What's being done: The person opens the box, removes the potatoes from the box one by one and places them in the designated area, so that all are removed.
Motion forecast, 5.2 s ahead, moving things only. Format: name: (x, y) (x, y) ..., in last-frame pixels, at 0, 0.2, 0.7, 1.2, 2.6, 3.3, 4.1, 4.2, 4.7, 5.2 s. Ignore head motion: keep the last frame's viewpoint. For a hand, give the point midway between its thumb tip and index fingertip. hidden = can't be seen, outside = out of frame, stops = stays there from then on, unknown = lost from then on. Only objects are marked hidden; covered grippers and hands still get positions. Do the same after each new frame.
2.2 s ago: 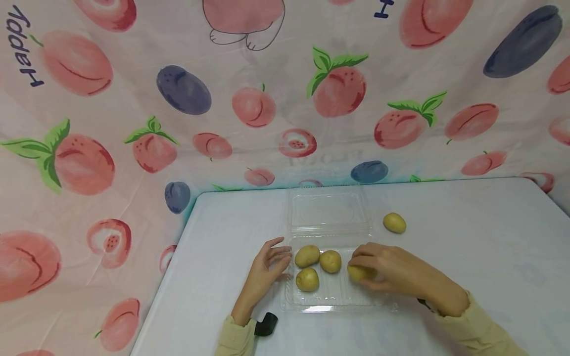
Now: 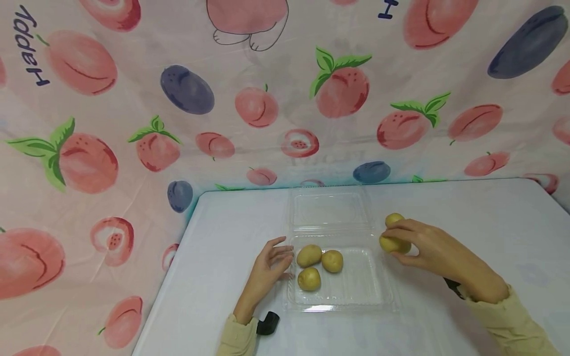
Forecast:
large yellow potato: (395, 242) (398, 242) (402, 241) (405, 243) stops
right hand: (390, 247) (392, 247) (398, 244) (402, 245) (402, 242) (401, 240) (392, 237) (390, 237) (381, 239) (372, 242)

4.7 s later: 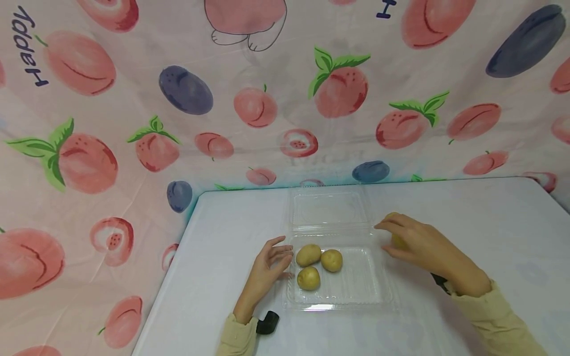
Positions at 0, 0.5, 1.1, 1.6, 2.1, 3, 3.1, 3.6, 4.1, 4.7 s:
right hand: (380, 239) (371, 242) (359, 245) (352, 246) (343, 247) (330, 250) (329, 252) (327, 256) stops

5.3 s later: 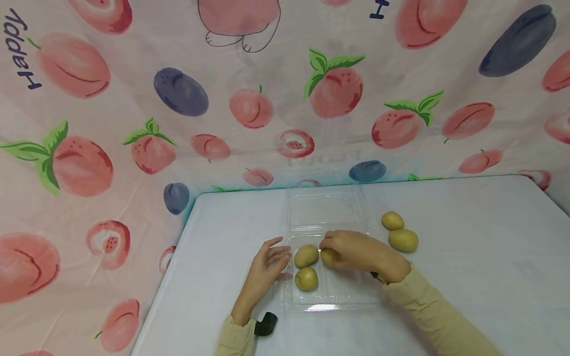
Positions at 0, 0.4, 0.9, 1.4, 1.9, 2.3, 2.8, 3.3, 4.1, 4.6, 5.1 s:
round yellow potato: (330, 257) (335, 252) (341, 246) (350, 241) (358, 237) (365, 233) (373, 231) (384, 226) (403, 221) (411, 219) (416, 219)
right hand: (328, 257) (333, 255) (340, 249) (348, 245) (356, 241) (362, 238) (371, 234) (381, 232) (398, 224) (408, 222) (414, 222)

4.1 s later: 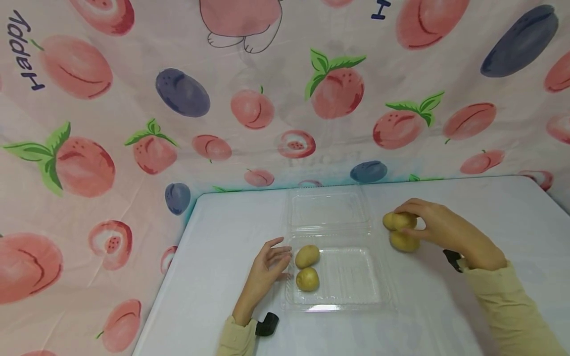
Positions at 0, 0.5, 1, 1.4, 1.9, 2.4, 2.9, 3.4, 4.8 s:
round yellow potato: (404, 222) (412, 220) (417, 220) (420, 220) stops
right hand: (400, 225) (409, 222) (415, 222) (416, 223) (416, 225) (415, 224) (412, 220) (405, 218) (368, 225)

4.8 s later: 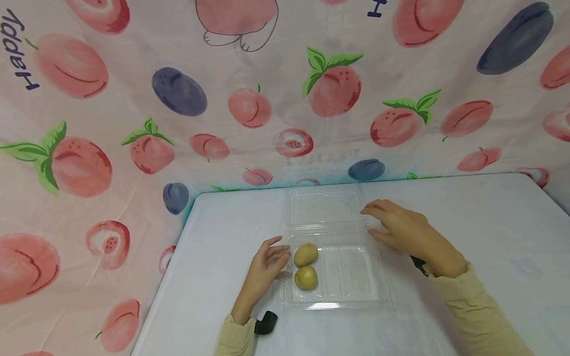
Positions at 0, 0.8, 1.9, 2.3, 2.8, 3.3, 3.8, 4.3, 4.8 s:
right hand: (366, 223) (348, 230) (327, 243) (322, 247) (318, 251) (314, 255) (311, 259) stops

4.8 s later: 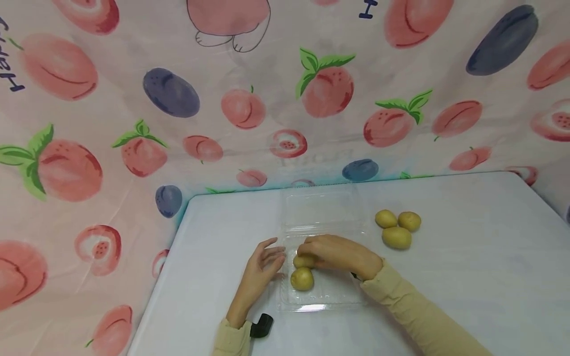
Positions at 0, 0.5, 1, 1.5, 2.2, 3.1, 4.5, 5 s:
oblong pale yellow potato: (305, 259) (308, 259) (310, 259) (314, 257) (325, 249) (343, 238) (373, 227) (388, 227)
right hand: (309, 263) (312, 263) (313, 261) (317, 258) (325, 252) (345, 241) (376, 232) (392, 230)

